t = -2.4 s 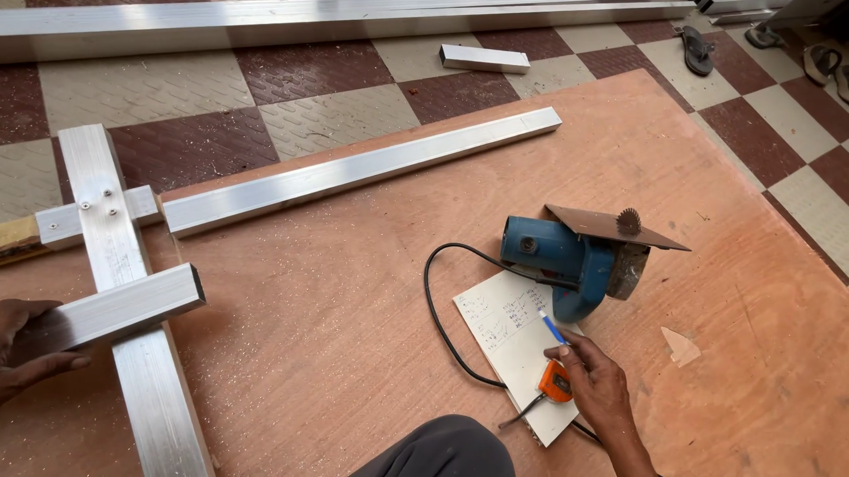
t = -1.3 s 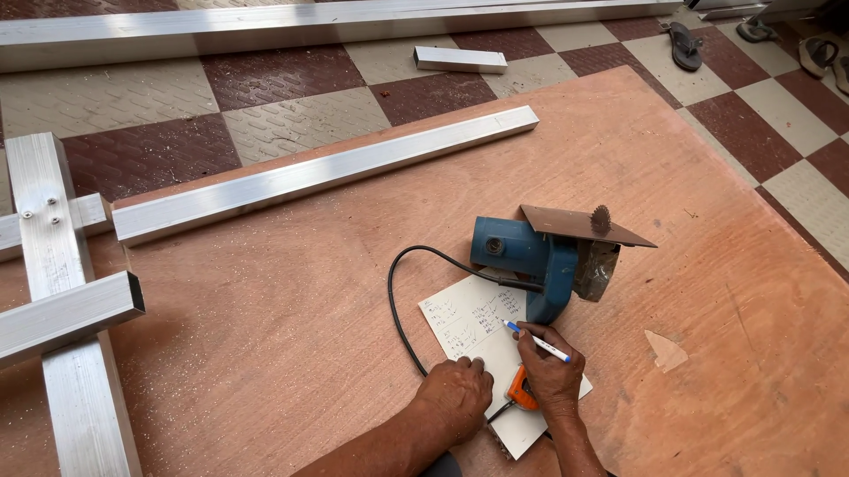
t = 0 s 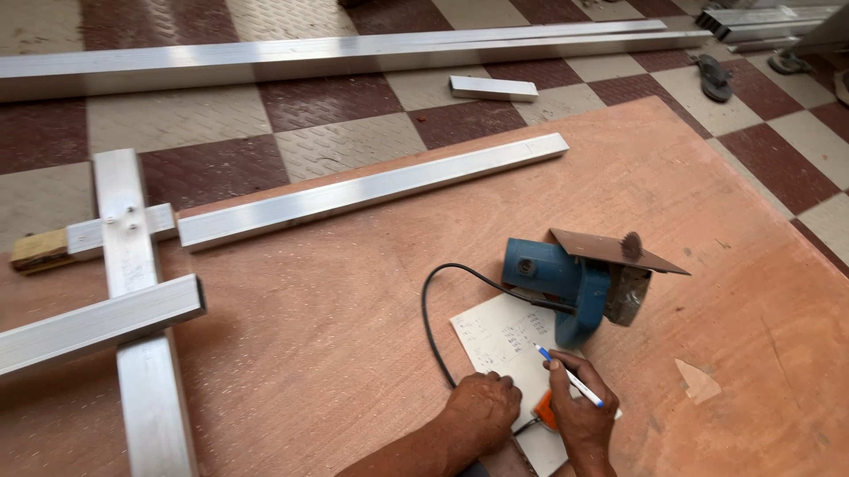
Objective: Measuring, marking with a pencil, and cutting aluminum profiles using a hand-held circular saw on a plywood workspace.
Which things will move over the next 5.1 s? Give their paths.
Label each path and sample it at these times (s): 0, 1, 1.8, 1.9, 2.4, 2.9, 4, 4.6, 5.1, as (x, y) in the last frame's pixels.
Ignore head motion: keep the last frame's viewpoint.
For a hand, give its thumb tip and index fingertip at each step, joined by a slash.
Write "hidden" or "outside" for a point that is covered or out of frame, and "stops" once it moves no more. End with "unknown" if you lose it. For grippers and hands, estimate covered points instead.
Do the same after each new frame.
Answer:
blue and white pen: (569, 376) (259, 297) (228, 306) (231, 309) (289, 318) (248, 319) (266, 327) (365, 277) (80, 394)
cut aluminum profile: (86, 329) outside outside outside outside outside outside (66, 351) outside
left hand: (505, 424)/(501, 407) (93, 329)/(99, 321) (98, 370)/(86, 334) (96, 371)/(90, 331) (120, 357)/(133, 311) (186, 343)/(190, 291) (315, 293)/(303, 230) (86, 388)/(97, 338) (93, 355)/(111, 385)
right hand: (557, 364)/(554, 355) (231, 292)/(236, 276) (199, 306)/(212, 282) (201, 308)/(212, 286) (258, 317)/(269, 294) (217, 320)/(226, 295) (242, 304)/(248, 280) (337, 258)/(365, 243) (76, 409)/(44, 366)

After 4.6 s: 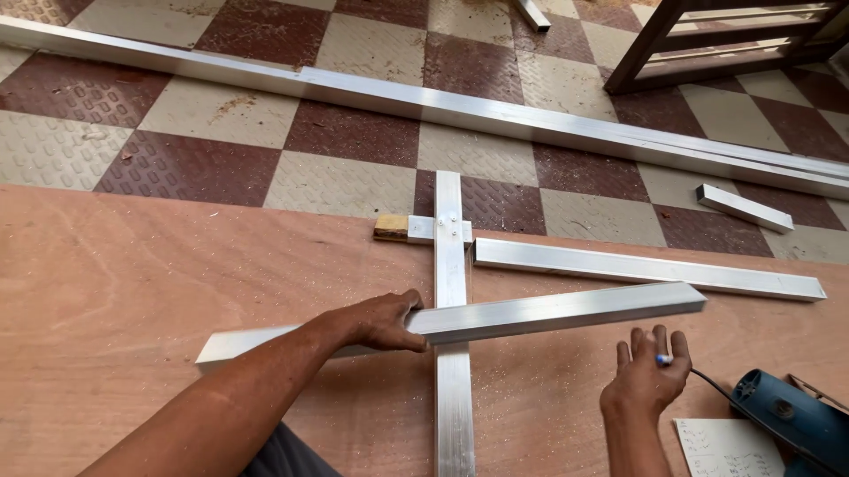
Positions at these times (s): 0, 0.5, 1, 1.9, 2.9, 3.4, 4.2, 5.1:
blue and white pen: (661, 356) (451, 360) (582, 359) (510, 349) (523, 348) stops
cut aluminum profile: (454, 325) (415, 340) (425, 324) (432, 324) stops
left hand: (424, 350)/(416, 309) (431, 327)/(410, 348) (432, 346)/(415, 316) stops
right hand: (642, 329)/(663, 325) (441, 369)/(438, 329) (568, 338)/(572, 312) (490, 336)/(493, 331) (503, 334)/(506, 331) stops

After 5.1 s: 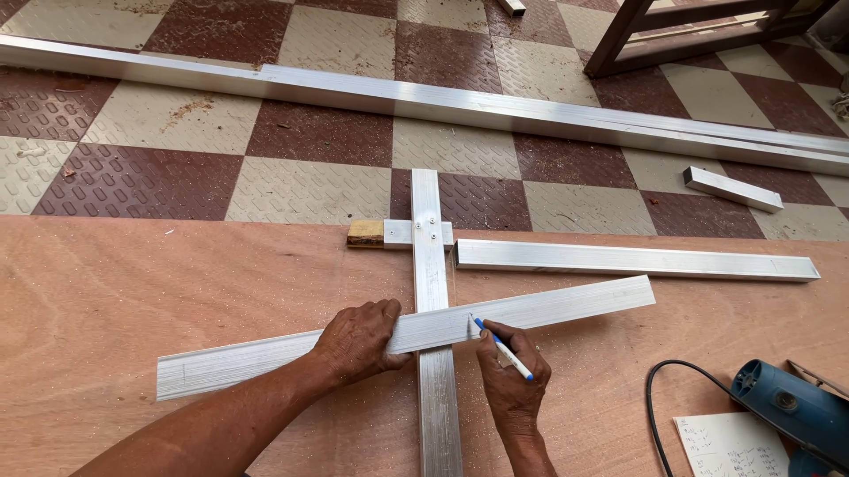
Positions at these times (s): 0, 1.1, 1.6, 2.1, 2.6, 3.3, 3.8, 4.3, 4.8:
blue and white pen: (504, 348) (494, 355) (493, 352) (525, 358) (549, 389) (571, 365) (564, 380) stops
cut aluminum profile: (413, 333) (414, 330) (416, 330) (415, 331) (394, 337) (412, 322) (5, 374) hidden hidden
cut aluminum profile: (638, 261) (638, 261) (638, 261) (638, 261) (638, 261) (638, 261) (638, 261) (638, 261) (665, 264)
left hand: (407, 357)/(389, 324) (412, 356)/(390, 319) (407, 358)/(390, 318) (406, 359)/(392, 317) (441, 352)/(414, 302) (490, 310)/(484, 266) outside/(6, 349) (159, 308)/(146, 289) (479, 288)/(486, 242)
right hand: (482, 335)/(486, 329) (477, 343)/(478, 337) (471, 341)/(471, 336) (504, 342)/(502, 338) (526, 379)/(521, 370) (560, 350)/(556, 348) (545, 364)/(541, 358) (537, 369)/(533, 366) (543, 364)/(537, 358)

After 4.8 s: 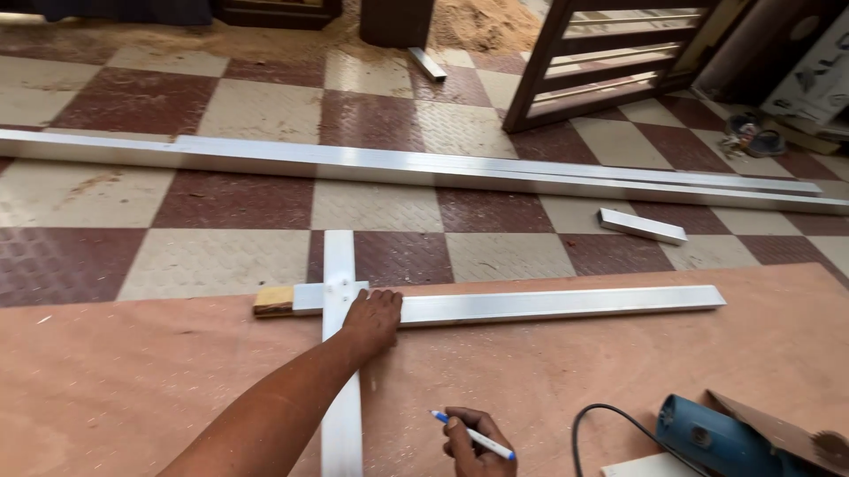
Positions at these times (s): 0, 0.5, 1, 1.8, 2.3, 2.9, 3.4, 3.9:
blue and white pen: (474, 435) (486, 426) (468, 442) outside outside (429, 411) (408, 383) (555, 339)
orange tape measure: hidden hidden outside outside outside (347, 444) (338, 412) hidden
cut aluminum profile: (552, 305) (489, 321) (304, 356) (243, 385) (126, 382) stops
left hand: (397, 342)/(401, 294) (302, 331)/(309, 302) (62, 382)/(82, 308) (300, 383)/(309, 349) (338, 429)/(339, 397) (369, 433)/(378, 396) (354, 403)/(350, 376) outside
right hand: (457, 418)/(453, 412) (468, 410)/(462, 403) (447, 429)/(442, 425) outside outside/(617, 461) (392, 423)/(410, 374) (369, 394)/(382, 367) (537, 331)/(539, 329)

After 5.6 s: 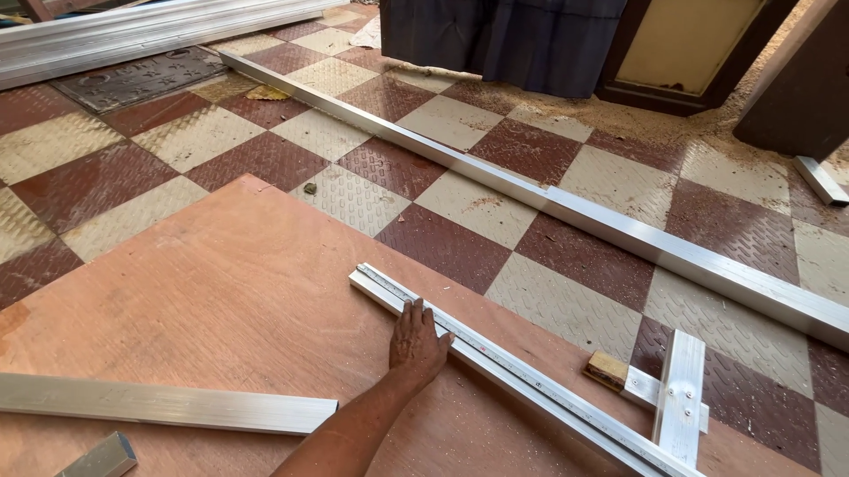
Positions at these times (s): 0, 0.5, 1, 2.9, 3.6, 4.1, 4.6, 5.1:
cut aluminum profile: (497, 374) (533, 393) (520, 395) outside outside outside outside outside
left hand: (452, 334)/(425, 307) (442, 341)/(412, 316) (409, 336)/(385, 337) unknown

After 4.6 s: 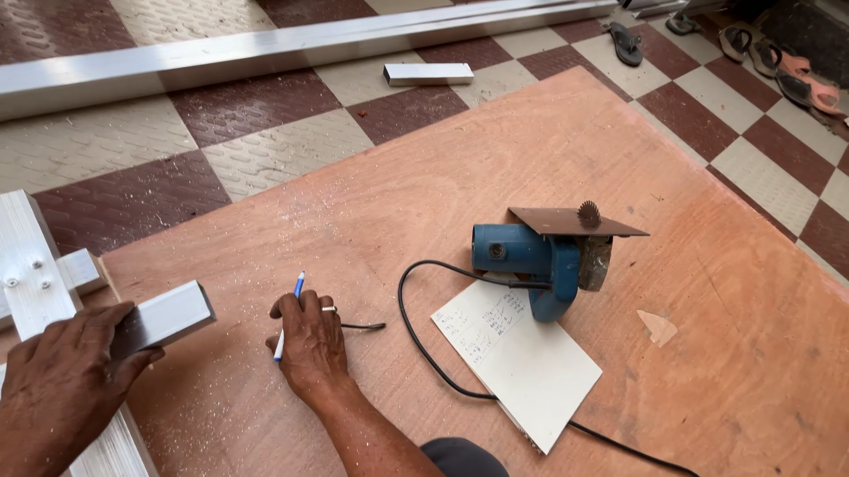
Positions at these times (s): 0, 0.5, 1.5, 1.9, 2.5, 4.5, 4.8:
blue and white pen: (288, 318) (284, 319) (281, 321) (295, 320) (184, 347) hidden (131, 300)
cut aluminum profile: (113, 342) (110, 342) (102, 342) (86, 353) outside outside outside
left hand: (159, 360)/(118, 314) (150, 364)/(108, 319) (145, 366)/(105, 323) (152, 359)/(112, 316) (138, 358)/(143, 364) outside outside
right hand: (271, 344)/(279, 310) (260, 344)/(273, 311) (259, 361)/(271, 316) (292, 352)/(285, 313) (114, 363)/(153, 353) (219, 265)/(231, 257) (98, 327)/(125, 309)

